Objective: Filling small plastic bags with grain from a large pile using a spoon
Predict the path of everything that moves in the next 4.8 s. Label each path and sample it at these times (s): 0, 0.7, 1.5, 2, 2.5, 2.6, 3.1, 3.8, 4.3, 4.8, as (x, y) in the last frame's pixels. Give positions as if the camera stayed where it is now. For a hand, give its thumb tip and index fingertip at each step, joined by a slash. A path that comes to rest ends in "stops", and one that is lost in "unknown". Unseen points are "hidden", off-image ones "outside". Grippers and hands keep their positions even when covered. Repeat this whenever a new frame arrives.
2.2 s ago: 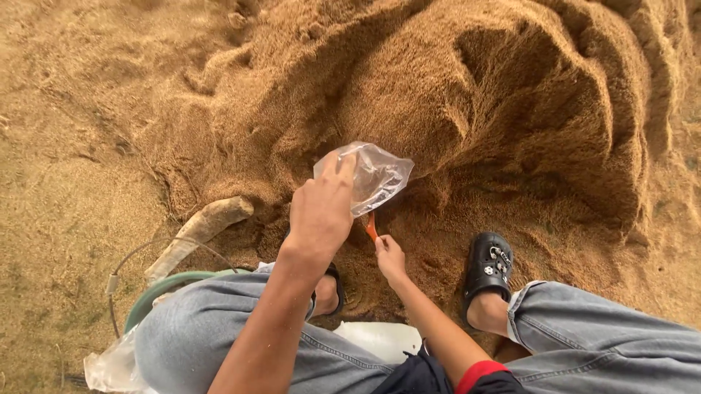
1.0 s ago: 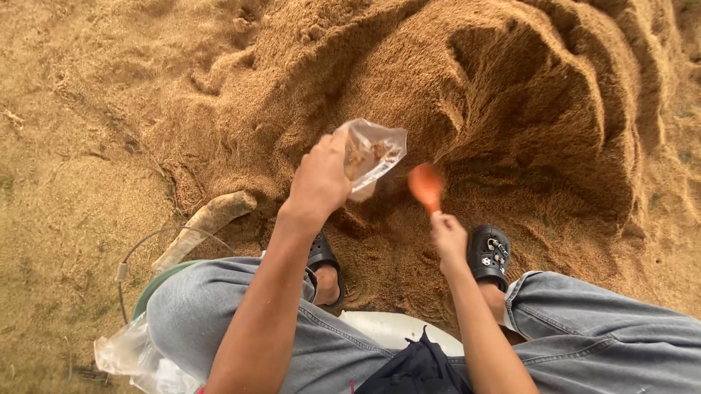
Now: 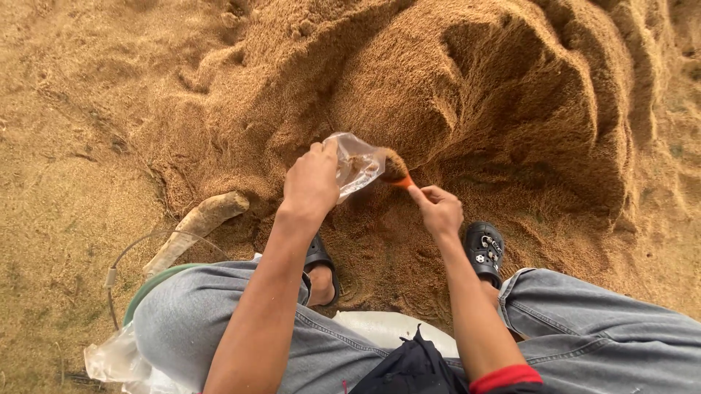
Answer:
small clear plastic bag: (356, 165) (383, 180) (384, 174) (389, 187) (410, 195) (410, 199) (408, 202) (383, 164) (381, 175) (375, 170)
orange plastic spoon: (401, 178) (472, 159) (431, 195) (434, 181) (450, 163) (451, 164) (443, 167) (372, 229) (441, 189) (402, 205)
left hand: (327, 179)/(330, 149) (353, 195)/(368, 156) (356, 192)/(372, 161) (370, 192)/(389, 151) (388, 205)/(410, 164) (387, 209)/(412, 169) (381, 214)/(412, 180) (334, 177)/(358, 128) (335, 187)/(355, 141) (340, 188)/(350, 144)
right hand: (412, 185)/(416, 194) (466, 193)/(466, 185) (441, 205)/(431, 217) (446, 196)/(445, 204) (446, 188)/(440, 200) (448, 194)/(446, 206) (435, 201)/(437, 209) (390, 241)/(388, 240) (442, 213)/(437, 216) (408, 213)/(404, 221)

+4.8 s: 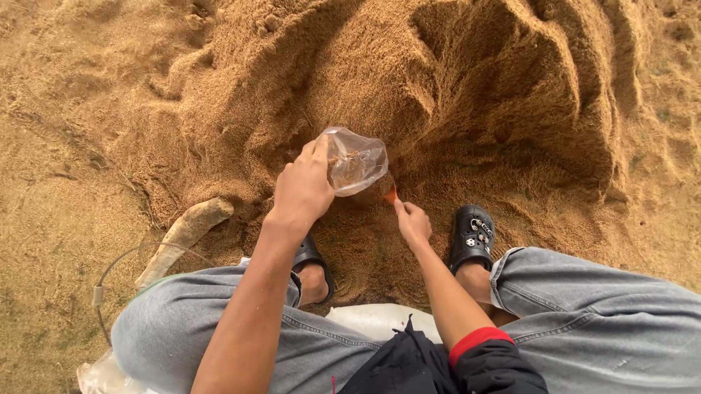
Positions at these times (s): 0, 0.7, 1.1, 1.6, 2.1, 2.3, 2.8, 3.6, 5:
small clear plastic bag: (354, 162) (361, 161) (360, 162) (359, 161) (357, 163) (361, 163) (368, 164) (373, 167) (383, 178)
orange plastic spoon: (391, 194) (418, 124) (438, 159) (414, 181) (400, 174) (419, 146) (478, 117) (456, 153) (422, 140)
left hand: (319, 183)/(326, 137) (334, 175)/(337, 130) (328, 179)/(334, 133) (324, 179)/(335, 132) (323, 180)/(335, 134) (332, 178)/(341, 135) (342, 180)/(350, 136) (343, 179)/(355, 136) (370, 181)/(380, 148)
right hand: (397, 201)/(394, 209) (435, 153)/(436, 141) (436, 195)/(441, 177) (420, 204)/(415, 202) (411, 181)/(407, 201) (431, 152)/(427, 175) (470, 155)/(481, 138) (454, 178)/(454, 174) (404, 172)/(412, 175)

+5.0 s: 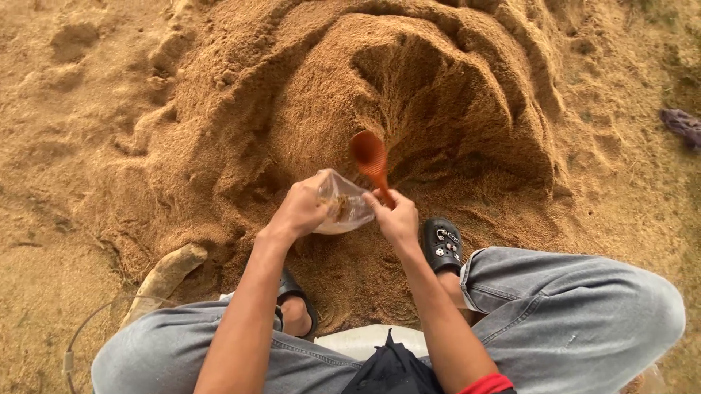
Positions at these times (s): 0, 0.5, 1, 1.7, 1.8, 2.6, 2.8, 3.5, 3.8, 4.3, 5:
small clear plastic bag: (343, 204) (340, 197) (334, 194) (378, 208) (388, 205) (491, 171) (468, 175) (419, 188) (417, 187) (406, 195) (389, 210)
orange plastic spoon: (373, 164) (423, 158) (357, 229) (414, 193) (433, 190) (558, 150) (560, 141) (526, 164) (532, 140) (472, 159) (443, 185)
left hand: (330, 208)/(336, 177) (306, 203)/(321, 168) (302, 202)/(314, 165) (366, 202)/(382, 175) (378, 195)/(392, 166) (475, 172)/(483, 141) (444, 184)/(460, 152) (397, 202)/(401, 169) (396, 202)/(398, 167) (382, 215)/(383, 176) (365, 228)/(361, 191)
right hand: (361, 195)/(370, 197) (416, 184)/(405, 187) (361, 237)/(353, 249) (425, 213)/(420, 229) (440, 214)/(440, 219) (596, 176)/(579, 165) (575, 173)/(568, 162) (515, 184)/(519, 171) (532, 171)/(526, 184) (471, 185)/(470, 169) (453, 194)/(447, 194)

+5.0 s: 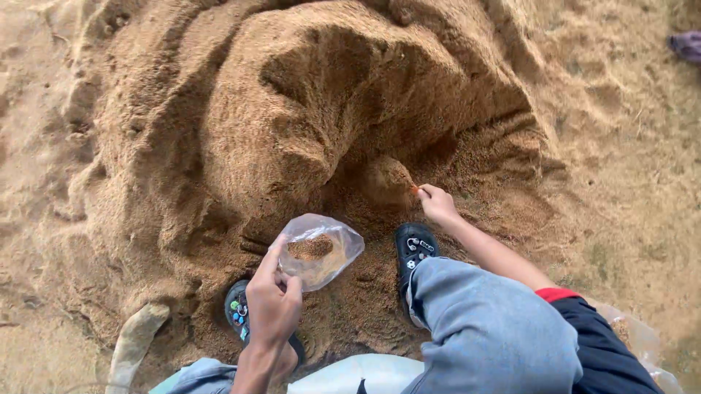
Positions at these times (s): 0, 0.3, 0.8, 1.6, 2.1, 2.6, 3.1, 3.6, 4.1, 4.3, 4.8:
small clear plastic bag: (319, 251) (306, 247) (308, 243) (285, 262) (282, 248) (268, 259) (256, 251) (257, 243) (262, 244) (257, 241) (253, 245)
orange plastic spoon: (409, 183) (399, 174) (318, 236) (388, 199) (352, 192) (301, 233) (379, 208) (339, 201) (299, 198) (356, 194) (330, 222)
left hand: (290, 281)/(282, 236) (271, 276)/(270, 226) (283, 264)/(276, 218) (249, 283)/(256, 237) (246, 263)/(254, 224) (236, 283)/(243, 237) (219, 276)/(226, 233) (226, 271)/(234, 230) (228, 266)/(231, 222) (228, 267)/(234, 223) (229, 269)/(240, 238)
right hand: (420, 191)/(415, 191) (418, 178)/(414, 181) (340, 232)/(348, 236) (393, 216)/(391, 212) (365, 205)/(366, 206) (328, 256)/(336, 244) (381, 232)/(382, 226) (347, 217)/(351, 220) (324, 224)/(325, 213) (360, 226)/(361, 218) (340, 239)/(340, 236)

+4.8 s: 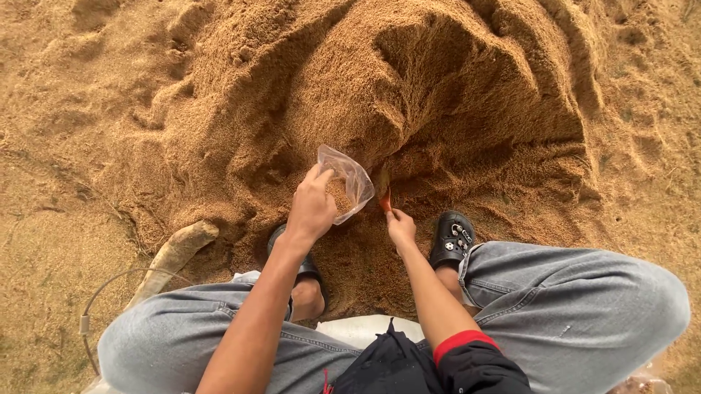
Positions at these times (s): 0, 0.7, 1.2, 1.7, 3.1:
orange plastic spoon: (384, 195) (393, 160) (430, 167) (413, 184) (425, 177)
left hand: (321, 198)/(334, 175) (321, 192)/(330, 155) (319, 194)/(327, 157) (321, 191)/(330, 153) (315, 192)/(324, 154)
right hand: (391, 211)/(389, 211) (407, 173)/(408, 176) (429, 196)/(433, 182) (417, 209)/(415, 205) (422, 206)/(426, 195)

